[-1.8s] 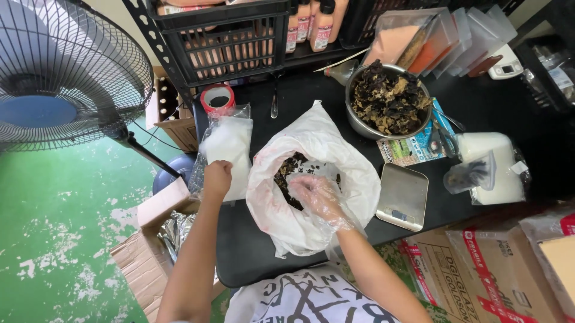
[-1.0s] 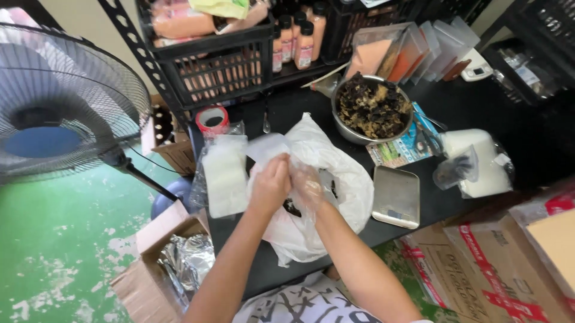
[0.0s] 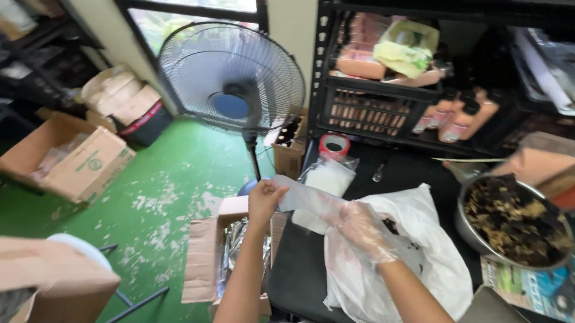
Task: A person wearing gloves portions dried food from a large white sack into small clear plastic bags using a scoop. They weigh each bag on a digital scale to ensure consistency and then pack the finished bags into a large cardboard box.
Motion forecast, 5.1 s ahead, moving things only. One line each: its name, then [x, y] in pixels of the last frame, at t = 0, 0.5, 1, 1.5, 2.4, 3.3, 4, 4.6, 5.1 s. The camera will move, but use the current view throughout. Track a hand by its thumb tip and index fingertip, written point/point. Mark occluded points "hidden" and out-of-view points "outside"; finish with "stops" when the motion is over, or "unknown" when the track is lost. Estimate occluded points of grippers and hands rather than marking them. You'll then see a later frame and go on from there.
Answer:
translucent plastic pouch: [305, 198] [267, 221] [277, 221] [302, 221] [404, 221] [344, 252] [366, 228] [388, 230] [396, 227]
left hand: [287, 187]/[276, 186] [241, 213]/[236, 216] [247, 221]/[250, 218] [282, 223]/[280, 213] [373, 205]/[374, 206] [359, 226]/[353, 227] [391, 198]/[368, 202] [400, 247]/[388, 196] [408, 248]/[393, 194]
right hand: [316, 216]/[331, 223] [272, 244]/[278, 243] [289, 233]/[285, 223] [324, 234]/[319, 215] [427, 245]/[427, 225] [355, 246]/[354, 231] [390, 237]/[393, 239] [385, 262]/[388, 239] [428, 263]/[429, 255]

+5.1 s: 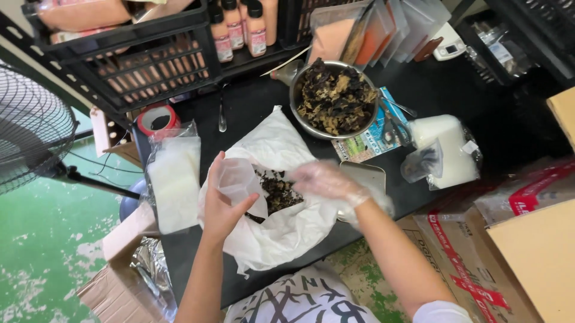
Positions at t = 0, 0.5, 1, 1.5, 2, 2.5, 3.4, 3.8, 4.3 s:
translucent plastic pouch: [241, 184] [282, 118] [275, 108] [326, 117] [326, 142] [293, 119] [323, 158] [329, 203] [324, 241]
tan dried mushroom piece: hidden hidden [307, 97] [349, 93] hidden hidden [316, 187] [324, 226] [321, 262]
dark dried mushroom piece: hidden hidden hidden hidden hidden hidden [351, 93] [354, 152] [332, 230]
left hand: [261, 196]/[220, 153] [298, 123]/[255, 93] [290, 117]/[251, 86] [336, 140]/[314, 80] [342, 165]/[320, 106] [314, 138]/[280, 83] [317, 138]/[347, 120] [316, 175]/[365, 173] [315, 209]/[356, 204]
right hand: [289, 191]/[288, 180] [301, 123]/[301, 109] [300, 98]/[298, 98] [358, 103]/[345, 79] [345, 125]/[330, 116] [375, 110]/[374, 104] [366, 82]/[361, 81] [349, 139]/[334, 137] [343, 197]/[335, 201]

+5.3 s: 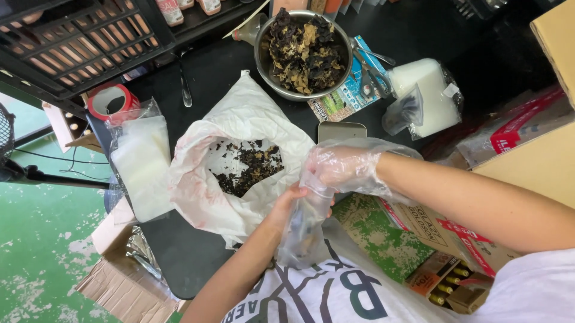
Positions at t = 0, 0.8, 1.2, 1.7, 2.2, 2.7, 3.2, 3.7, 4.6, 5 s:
translucent plastic pouch: [304, 224] [299, 227] [302, 236] [304, 208] [313, 215] [312, 213] [301, 189] [300, 187] [313, 214] [314, 218]
tan dried mushroom piece: [304, 244] hidden hidden [301, 233] [302, 245] [298, 241] [294, 215] [295, 215] [305, 240] [312, 241]
dark dried mushroom piece: [304, 220] [298, 227] [305, 230] [304, 206] [311, 209] [317, 208] [345, 107] [328, 121] [324, 174] [321, 185]
left hand: [306, 192]/[325, 181] [313, 204]/[321, 183] [312, 209]/[324, 176] [314, 213]/[322, 193] [313, 231]/[320, 216] [314, 234]/[319, 211] [304, 206]/[305, 183] [306, 204]/[305, 185] [317, 234]/[319, 208] [296, 206]/[352, 208]
right hand: [311, 196]/[314, 198] [311, 203]/[303, 205] [323, 212]/[316, 212] [326, 201]/[322, 202] [341, 177]/[323, 197] [355, 198]/[334, 199] [341, 106]/[359, 87] [325, 145]/[309, 135] [328, 175]/[300, 177] [329, 188]/[312, 182]

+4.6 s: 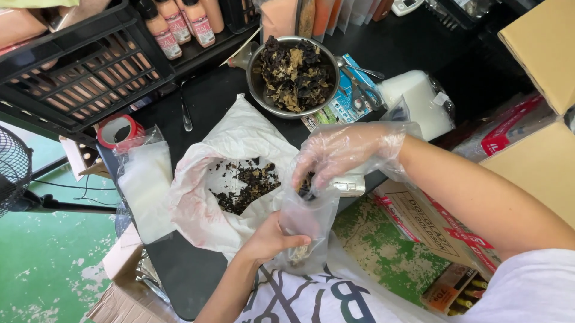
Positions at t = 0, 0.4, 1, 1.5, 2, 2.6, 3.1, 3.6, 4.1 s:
translucent plastic pouch: [306, 226] [304, 230] [293, 230] [292, 239] [296, 237] [257, 169] [247, 182] [253, 176] [267, 173]
tan dried mushroom piece: [300, 252] [302, 252] hidden hidden hidden hidden [220, 172] [233, 164] [242, 159]
dark dried mushroom piece: [306, 186] [303, 196] [295, 213] [292, 230] [293, 230] [269, 172] [255, 185] [254, 170] [264, 169]
left hand: [311, 246]/[313, 220] [284, 218]/[341, 218] [297, 213]/[320, 186] [303, 218]/[328, 204] [308, 215]/[329, 191] [228, 159]/[227, 152] [221, 166]/[224, 161] [225, 156]/[229, 152] [248, 165]/[238, 153]
right hand: [310, 186]/[284, 190] [310, 198]/[295, 194] [295, 207]/[285, 216] [302, 223]/[309, 226] [303, 239]/[313, 233] [282, 194]/[262, 160] [300, 213]/[275, 188] [276, 184]/[257, 169] [294, 177]/[287, 169]

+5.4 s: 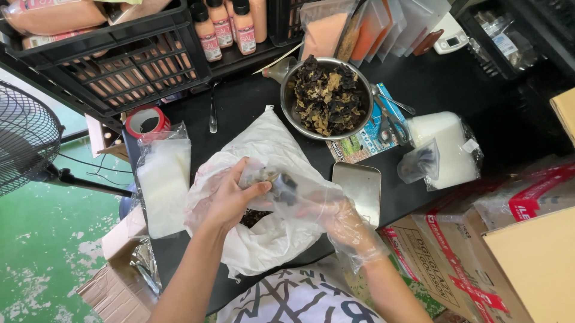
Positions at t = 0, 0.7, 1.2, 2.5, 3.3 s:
translucent plastic pouch: [289, 193] [291, 193] [288, 201] [291, 206] [243, 165]
tan dried mushroom piece: [265, 176] [266, 178] [263, 188] [260, 198] [239, 184]
dark dried mushroom piece: [285, 188] [286, 187] [283, 197] [284, 202] [248, 161]
left hand: [271, 187]/[259, 161] [272, 186]/[250, 160] [272, 202]/[276, 184] [273, 213]/[273, 202] [249, 167]/[239, 158]
right hand: [293, 213]/[290, 207] [304, 225]/[300, 222] [315, 215]/[306, 207] [292, 217]/[289, 209] [344, 124]/[355, 93]

